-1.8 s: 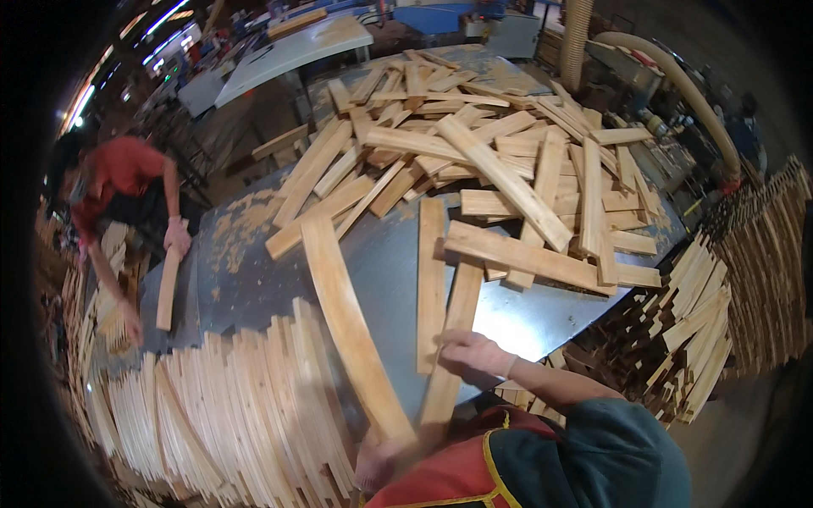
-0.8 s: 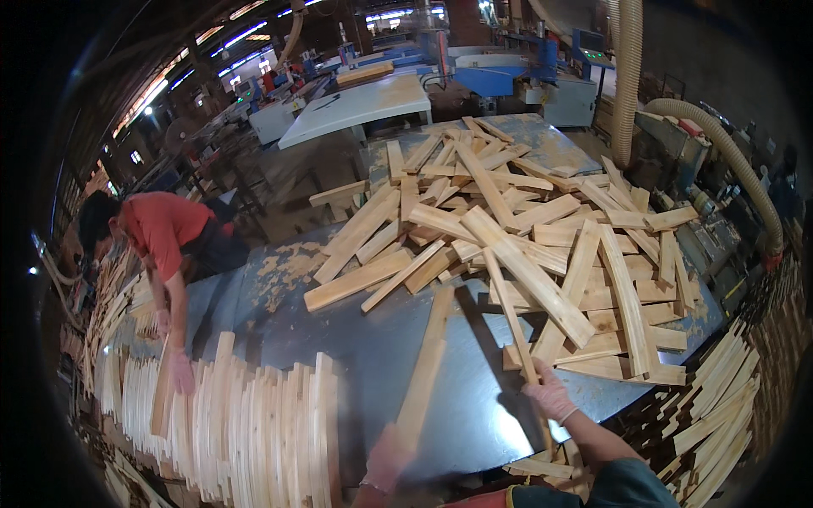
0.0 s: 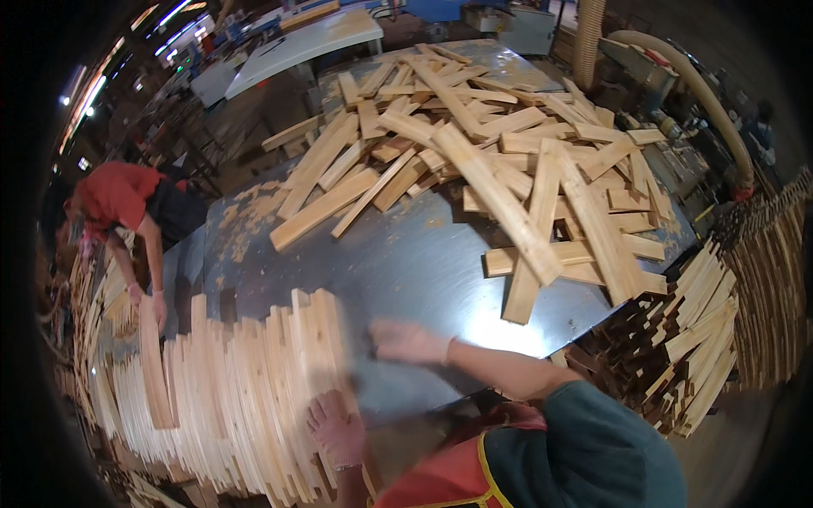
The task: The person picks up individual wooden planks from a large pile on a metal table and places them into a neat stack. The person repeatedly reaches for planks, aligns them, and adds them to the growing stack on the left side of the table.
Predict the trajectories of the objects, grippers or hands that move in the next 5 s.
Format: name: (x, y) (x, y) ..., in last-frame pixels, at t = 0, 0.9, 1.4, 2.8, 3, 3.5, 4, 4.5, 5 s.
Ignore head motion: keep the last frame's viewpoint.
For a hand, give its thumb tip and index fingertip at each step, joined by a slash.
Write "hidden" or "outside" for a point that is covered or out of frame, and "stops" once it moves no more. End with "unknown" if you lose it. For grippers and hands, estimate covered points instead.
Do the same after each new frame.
long pale wooden plank: (498, 203) (426, 297) (331, 386) (336, 362) hidden hidden hidden hidden hidden
knotted wooden plank: (537, 231) (448, 304) (347, 372) (354, 359) hidden hidden hidden hidden hidden
slim wooden plank: hidden (598, 221) (598, 221) (603, 220) (593, 230) (420, 331) (356, 365) stops
yellowish wooden plank: hidden hidden (602, 194) (602, 194) (602, 194) (602, 194) (492, 236) (463, 75) (546, 144)
long light wooden plank: hidden (455, 162) (455, 162) (455, 162) (455, 162) (455, 162) (455, 162) (455, 162) (432, 276)
left hand: (350, 414)/(320, 396) (447, 377)/(430, 361) (380, 436)/(345, 414) (466, 410)/(453, 378) (452, 418)/(437, 386) (434, 379)/(427, 365) (379, 410)/(347, 390) (441, 398)/(413, 373) (436, 368)/(430, 354)
right hand: (383, 353)/(377, 336) (442, 349)/(441, 322) (363, 394)/(357, 372) (584, 254)/(605, 232) (574, 263)/(588, 243) (436, 404)/(441, 368) (473, 305)/(470, 293) (485, 136)/(483, 134) (461, 353)/(460, 313)

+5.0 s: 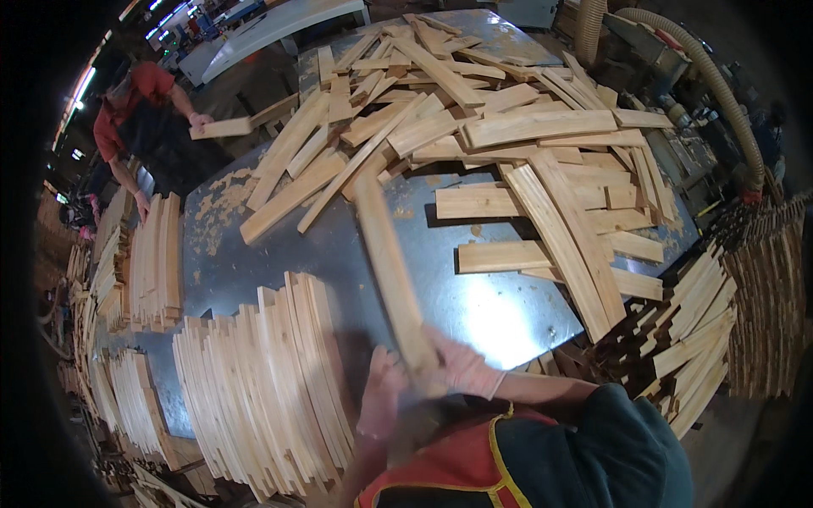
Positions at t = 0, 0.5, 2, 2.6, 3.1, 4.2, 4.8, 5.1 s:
long light wooden plank: (394, 279) (349, 351) (303, 369) (303, 369) hidden hidden hidden hidden
curved pale wooden plank: (563, 248) (554, 253) (336, 353) (336, 353) hidden hidden hidden hidden
curved tan wooden plank: (583, 232) (575, 232) (351, 351) (341, 348) hidden hidden hidden hidden
light wooden plank: (546, 258) (546, 258) (513, 332) (355, 352) (347, 354) (293, 349) hidden hidden
long curved wooden plank: hidden (482, 163) (482, 163) (482, 163) (337, 189) (173, 394) stops
left hand: (399, 374)/(396, 356) (368, 421)/(349, 398) (383, 442)/(358, 419) (371, 429)/(341, 411) (341, 410)/(316, 403) (325, 412)/(306, 392) (256, 426)/(231, 411) (292, 410)/(262, 383)
right hand: (425, 361)/(428, 316) (582, 265)/(602, 248) (535, 355)/(524, 310) (363, 354)/(377, 333) (279, 270)/(274, 257) (311, 383)/(322, 379) (254, 292)/(273, 284) (309, 237)/(313, 237)

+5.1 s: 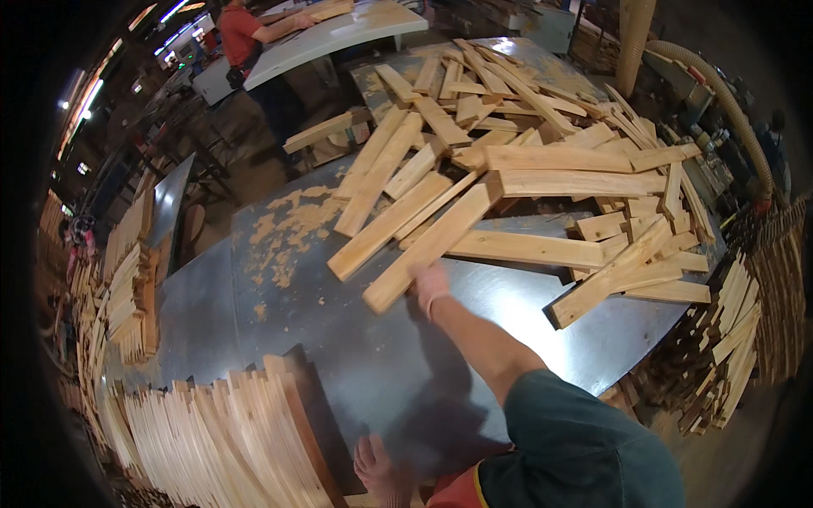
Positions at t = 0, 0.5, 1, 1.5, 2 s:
tan wooden plank: (432, 245) (380, 357) (393, 382) (372, 401) (303, 447)
tan wooden plank: (559, 159) (490, 169) (446, 274) (383, 397) (318, 443)
light wooden plank: hidden (607, 158) (607, 158) (607, 158) (419, 218)
left hand: (407, 459)/(371, 437) (403, 399)/(362, 380) (404, 402)/(398, 388) (398, 417)/(374, 414) (340, 472)/(301, 461)
right hand: (412, 269)/(413, 268) (504, 176)/(516, 143) (481, 333)/(482, 307) (423, 482)/(410, 460) (461, 222)/(457, 180)

